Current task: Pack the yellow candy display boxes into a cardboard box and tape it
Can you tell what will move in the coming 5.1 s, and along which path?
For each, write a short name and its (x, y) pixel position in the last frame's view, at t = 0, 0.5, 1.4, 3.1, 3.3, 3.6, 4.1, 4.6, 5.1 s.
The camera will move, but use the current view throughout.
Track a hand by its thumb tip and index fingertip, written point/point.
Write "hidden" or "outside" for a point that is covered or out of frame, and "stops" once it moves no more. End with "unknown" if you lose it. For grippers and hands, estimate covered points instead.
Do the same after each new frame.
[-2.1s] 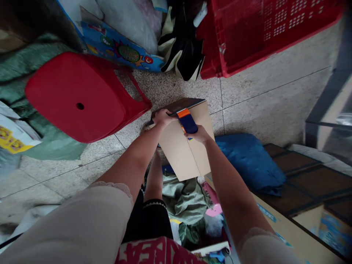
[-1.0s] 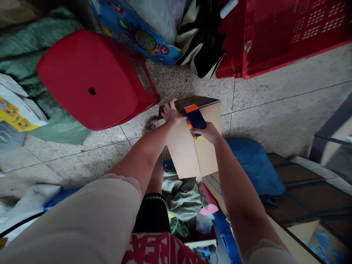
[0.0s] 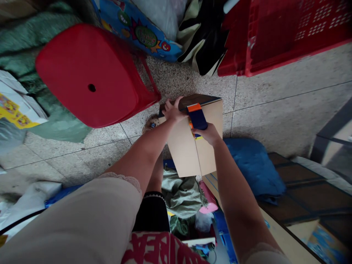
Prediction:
large brown cardboard box: (194, 139) (194, 138) (194, 138) (198, 139) (198, 140) (199, 140) (200, 140) (198, 143) (200, 143)
orange and blue tape dispenser: (197, 119) (198, 120) (197, 122) (208, 157) (206, 159) (209, 157) (207, 157) (206, 187) (191, 199)
left hand: (190, 114)/(181, 98) (189, 116)/(185, 101) (189, 116)/(183, 107) (196, 130)/(183, 116) (193, 138)/(184, 119) (193, 138)/(186, 117) (195, 133)/(184, 117) (196, 138)/(189, 119) (197, 140)/(190, 121)
right hand: (191, 131)/(194, 128) (191, 131)/(194, 128) (193, 133)/(194, 131) (203, 174)/(200, 162) (202, 173)/(204, 162) (204, 171)/(213, 159) (202, 166)/(210, 155) (201, 198)/(207, 188) (190, 208)/(192, 201)

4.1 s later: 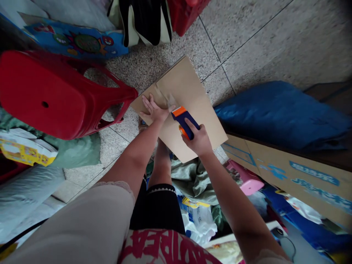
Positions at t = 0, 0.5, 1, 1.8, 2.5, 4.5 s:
large brown cardboard box: (179, 110) (180, 115) (184, 115) (194, 123) (194, 123) (193, 120)
orange and blue tape dispenser: (185, 122) (205, 157) (208, 180) (201, 167) (201, 172) hidden
left hand: (170, 106)/(149, 95) (174, 110)/(154, 94) (177, 112)/(155, 94) (184, 123)/(185, 102) (184, 125)/(190, 125) (187, 124)/(192, 123)
right hand: (184, 135)/(188, 119) (204, 172)/(207, 159) (210, 191)/(211, 182) (203, 179)/(204, 170) (204, 183)/(204, 175) unknown

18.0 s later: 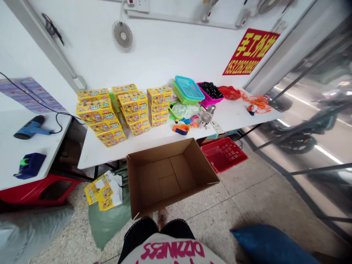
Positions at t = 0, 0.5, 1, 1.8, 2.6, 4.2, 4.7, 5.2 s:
yellow candy display box: (95, 110) (95, 110) (95, 110) (91, 109) (96, 112) (158, 163) (143, 165) (143, 168)
yellow candy display box: (103, 124) (103, 124) (103, 124) (102, 123) (104, 124) hidden hidden (155, 188)

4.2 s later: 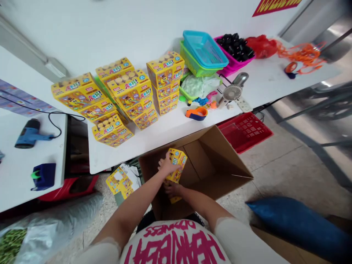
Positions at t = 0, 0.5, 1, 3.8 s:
yellow candy display box: (175, 163) (158, 162) (157, 164) (148, 174)
yellow candy display box: hidden hidden (173, 182) (154, 197)
left hand: (180, 167)/(167, 154) (165, 160)/(152, 160) (164, 163)/(152, 165) (109, 153)/(91, 151)

